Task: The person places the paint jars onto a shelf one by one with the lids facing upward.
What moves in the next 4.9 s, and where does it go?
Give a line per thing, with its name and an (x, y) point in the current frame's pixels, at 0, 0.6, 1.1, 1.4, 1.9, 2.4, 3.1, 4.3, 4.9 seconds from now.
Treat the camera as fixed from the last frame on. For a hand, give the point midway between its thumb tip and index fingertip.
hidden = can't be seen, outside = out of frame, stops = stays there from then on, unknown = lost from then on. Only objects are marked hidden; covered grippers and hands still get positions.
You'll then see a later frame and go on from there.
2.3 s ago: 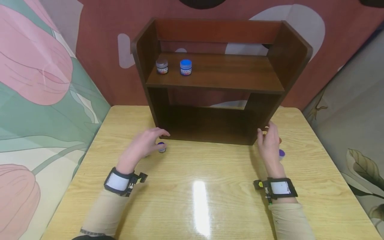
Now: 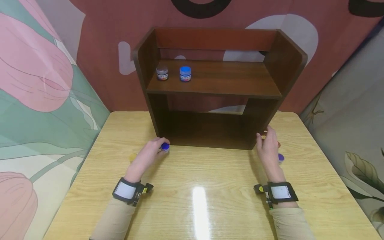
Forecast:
paint jar with dark blue lid: (165, 147) (169, 140) (170, 138) (169, 136) (170, 134) (169, 132) (168, 130) (176, 120) (184, 115)
left hand: (170, 148) (173, 140) (173, 138) (172, 137) (173, 135) (171, 133) (171, 131) (180, 120) (187, 115)

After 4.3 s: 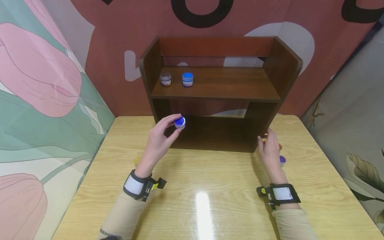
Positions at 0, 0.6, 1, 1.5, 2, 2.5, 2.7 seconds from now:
paint jar with dark blue lid: (179, 123) (186, 117) (187, 113) (192, 104) (200, 99) (204, 96) (206, 95)
left hand: (183, 123) (189, 118) (190, 113) (194, 105) (202, 99) (207, 96) (209, 95)

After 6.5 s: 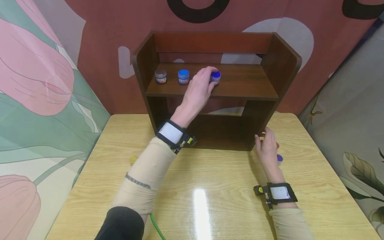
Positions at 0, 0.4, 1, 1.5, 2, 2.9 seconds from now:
left hand: (219, 77) (219, 76) (218, 76) (219, 76) (219, 75) (211, 80)

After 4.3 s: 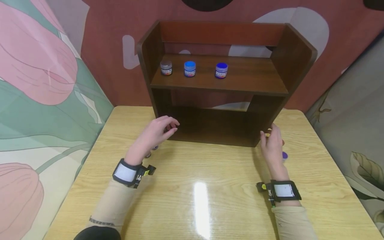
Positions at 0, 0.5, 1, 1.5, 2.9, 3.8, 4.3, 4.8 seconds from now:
paint jar with gray-brown lid: (148, 155) (148, 155) (148, 155) (147, 151) (167, 141) (174, 137) (180, 136) (183, 132)
left hand: (179, 128) (165, 141) (152, 150) (149, 150) (172, 142) (178, 137) (184, 136) (188, 133)

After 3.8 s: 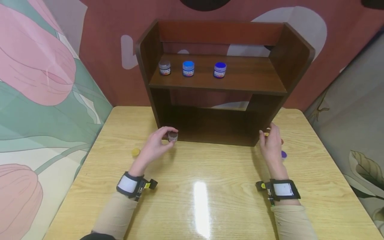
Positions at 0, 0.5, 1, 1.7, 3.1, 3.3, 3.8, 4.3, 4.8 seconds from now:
paint jar with gray-brown lid: (173, 137) (179, 135) (182, 132) (192, 123) (211, 113) (212, 114) (216, 111) (221, 110) (227, 107)
left hand: (177, 137) (183, 136) (187, 133) (196, 125) (215, 114) (216, 114) (221, 112) (225, 111) (231, 108)

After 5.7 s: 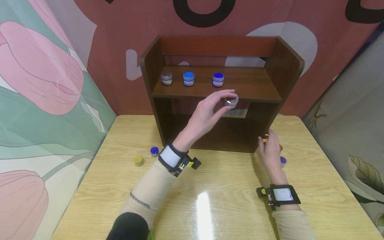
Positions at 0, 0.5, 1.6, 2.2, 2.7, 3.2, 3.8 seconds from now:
paint jar with gray-brown lid: (231, 101) (237, 96) (244, 90) (248, 87) (251, 85) (251, 84) (250, 82)
left hand: (235, 102) (240, 98) (248, 91) (253, 88) (254, 86) (255, 84) (254, 81)

